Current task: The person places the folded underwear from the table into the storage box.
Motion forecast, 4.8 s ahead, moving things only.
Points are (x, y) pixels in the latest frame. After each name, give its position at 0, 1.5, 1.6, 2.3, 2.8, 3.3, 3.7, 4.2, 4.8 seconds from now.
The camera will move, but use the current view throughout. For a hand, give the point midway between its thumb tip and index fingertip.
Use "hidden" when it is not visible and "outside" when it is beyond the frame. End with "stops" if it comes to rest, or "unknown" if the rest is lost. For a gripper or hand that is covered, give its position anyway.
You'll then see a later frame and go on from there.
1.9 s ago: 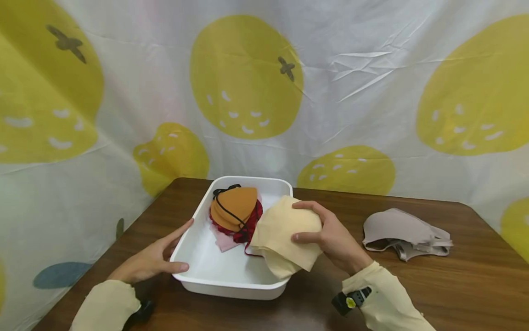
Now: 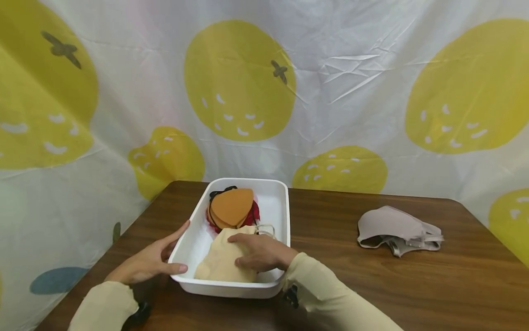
pale lilac-grey folded bra: (397, 229) (397, 229) (397, 229) (397, 229) (388, 228) (387, 227) (402, 232) (401, 238) (393, 241)
right hand: (238, 248) (305, 203) (316, 201) (394, 204) (400, 214) (398, 214) (414, 208) (415, 217) (400, 232)

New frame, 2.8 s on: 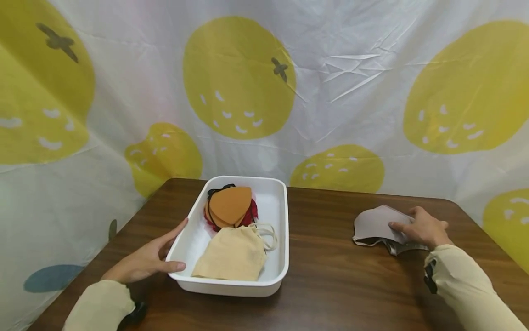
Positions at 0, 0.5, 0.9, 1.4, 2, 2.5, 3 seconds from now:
pale lilac-grey folded bra: (388, 228) (387, 227) (402, 233) (401, 238) (393, 242) (383, 234) (363, 228)
right hand: (397, 213) (395, 214) (411, 208) (412, 217) (397, 232) (389, 231) (371, 224)

